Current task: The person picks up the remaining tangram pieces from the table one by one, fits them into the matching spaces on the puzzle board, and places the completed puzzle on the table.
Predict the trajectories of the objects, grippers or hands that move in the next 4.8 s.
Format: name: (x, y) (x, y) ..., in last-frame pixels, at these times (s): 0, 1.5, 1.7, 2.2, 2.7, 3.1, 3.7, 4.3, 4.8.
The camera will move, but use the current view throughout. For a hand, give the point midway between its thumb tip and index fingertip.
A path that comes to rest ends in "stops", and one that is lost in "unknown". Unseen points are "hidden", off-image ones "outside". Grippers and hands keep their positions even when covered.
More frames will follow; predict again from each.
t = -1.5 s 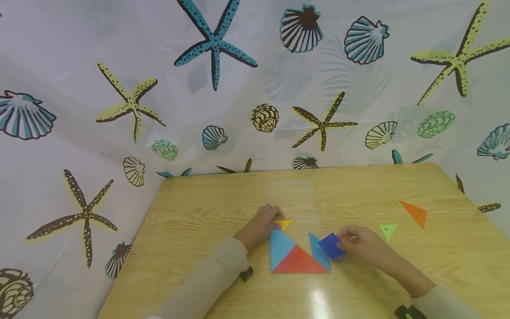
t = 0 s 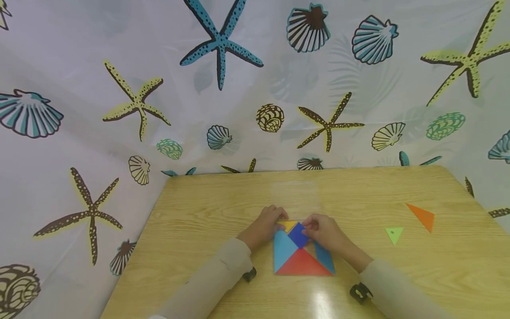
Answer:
right hand: (303, 225) (299, 226) (298, 228) (299, 229) (299, 229) (299, 229) (326, 219) (377, 213) (408, 213)

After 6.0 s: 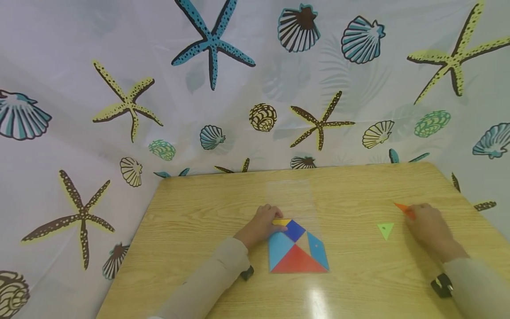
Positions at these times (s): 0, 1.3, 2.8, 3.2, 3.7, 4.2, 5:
small light green triangle tangram piece: (386, 229) (389, 233) (338, 238) (313, 239) (307, 241) (301, 242) (300, 242)
right hand: (398, 212) (379, 231) (330, 235) (311, 236) (304, 243) (303, 246) (301, 249)

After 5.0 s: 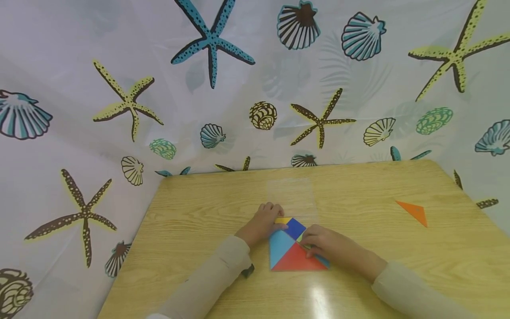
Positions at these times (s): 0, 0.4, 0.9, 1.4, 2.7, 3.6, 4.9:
orange triangle tangram piece: (415, 211) (415, 211) (415, 211) (415, 211) (415, 211) (404, 206) hidden
right hand: (302, 247) (301, 246) (302, 243) (303, 241) (332, 222) (400, 207) (404, 210)

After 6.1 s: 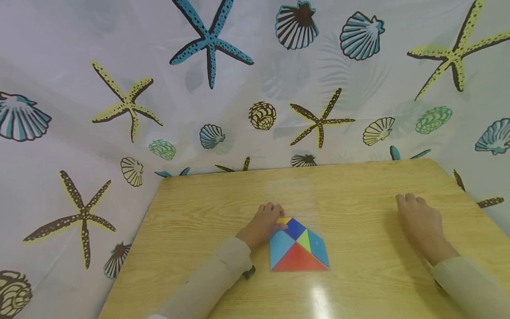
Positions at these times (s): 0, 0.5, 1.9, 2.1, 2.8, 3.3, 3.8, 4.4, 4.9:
orange triangle tangram piece: hidden (380, 204) (339, 220) (332, 221) (317, 224) (310, 222) stops
right hand: (396, 205) (382, 204) (341, 223) (335, 221) (318, 221) (313, 217) stops

